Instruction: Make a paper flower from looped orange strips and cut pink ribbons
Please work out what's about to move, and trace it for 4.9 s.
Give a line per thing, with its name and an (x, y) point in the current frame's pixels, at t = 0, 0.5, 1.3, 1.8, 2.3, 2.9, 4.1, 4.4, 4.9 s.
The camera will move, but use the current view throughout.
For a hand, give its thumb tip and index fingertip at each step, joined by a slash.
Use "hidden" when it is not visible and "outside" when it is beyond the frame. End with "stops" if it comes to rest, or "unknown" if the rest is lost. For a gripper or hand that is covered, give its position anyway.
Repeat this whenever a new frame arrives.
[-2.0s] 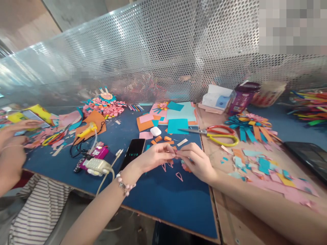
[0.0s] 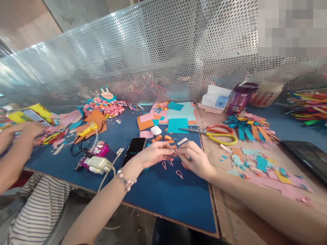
small folded pale pink ribbon loop: (175, 152) (174, 152) (176, 149) (169, 149) (165, 146) (167, 143) hidden hidden hidden
short pale pink ribbon strip: (182, 141) (182, 141) (182, 141) (182, 141) (182, 141) (181, 141) (172, 147) (169, 145) (172, 148)
left hand: (174, 150)/(173, 151) (174, 151)/(172, 151) (175, 148)/(173, 149) (171, 150)/(170, 149) (166, 146)/(166, 146) (168, 144)/(170, 144) (171, 146)/(172, 144) (170, 142)/(170, 141) (173, 144)/(173, 143)
right hand: (179, 153)/(175, 153) (178, 153)/(176, 153) (181, 151)/(177, 152) (198, 138)/(199, 142) unknown

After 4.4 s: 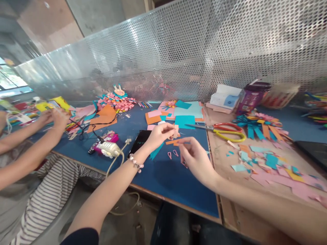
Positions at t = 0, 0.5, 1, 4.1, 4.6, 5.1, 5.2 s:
short pale pink ribbon strip: (176, 131) (179, 135) (185, 140) (106, 83) (147, 72) (181, 93) (173, 91)
yellow hot glue gun: hidden hidden hidden (118, 90) (167, 80) (186, 96) (182, 108)
left hand: (177, 131)/(177, 131) (180, 134)/(179, 134) (185, 140)/(184, 140) (109, 85)/(108, 83) (148, 74)/(149, 73) (184, 102)/(183, 101) (175, 97)/(173, 96)
right hand: (179, 146)/(179, 146) (168, 188)/(161, 187) (164, 197)/(162, 194) (204, 141)/(196, 143) (161, 100)/(162, 94) (170, 101)/(173, 107) (170, 112)/(173, 115)

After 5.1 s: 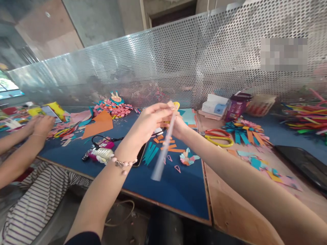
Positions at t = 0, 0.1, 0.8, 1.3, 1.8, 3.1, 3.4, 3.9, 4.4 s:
short pale pink ribbon strip: (171, 105) (164, 103) (162, 122) (164, 129) (167, 132) stops
yellow hot glue gun: (175, 107) (173, 117) (182, 145) (183, 149) (184, 150) (185, 149) stops
left hand: (175, 111)/(174, 110) (167, 107)/(166, 106) (164, 121)/(164, 121) (167, 127)/(167, 126) (169, 130)/(170, 130) stops
right hand: (163, 109)/(167, 114) (164, 119)/(167, 122) (174, 150)/(172, 152) (174, 154)/(171, 161) (176, 157)/(176, 164) stops

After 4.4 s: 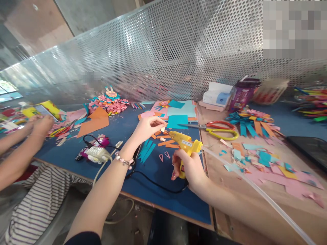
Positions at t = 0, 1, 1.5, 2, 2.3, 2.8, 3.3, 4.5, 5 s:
short pale pink ribbon strip: (163, 127) (158, 116) (151, 111) (157, 112) (169, 123) (178, 130) (179, 137) (182, 139) (188, 136)
yellow hot glue gun: (185, 144) (128, 109) (107, 114) (79, 120) stops
left hand: (165, 126)/(166, 125) (160, 110)/(159, 114) (148, 106)/(148, 107) (155, 112)/(156, 111) (168, 123)/(168, 123) (177, 129)/(178, 129) (179, 136)/(179, 137) (182, 139)/(184, 138) (181, 135)/(181, 137)
right hand: (175, 153)/(176, 162) (143, 112)/(148, 119) unknown

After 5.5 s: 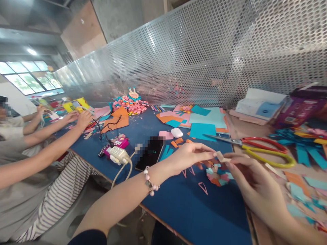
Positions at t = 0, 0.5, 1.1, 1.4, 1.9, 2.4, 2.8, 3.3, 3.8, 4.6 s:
left hand: (218, 155)/(220, 155) (218, 158)/(216, 154) (218, 157)/(217, 154) (218, 156)/(216, 153) (218, 156)/(216, 154) (218, 156)/(215, 154) (219, 156)/(215, 153) (215, 154)/(215, 152) (217, 158)/(218, 153) (218, 163)/(217, 153)

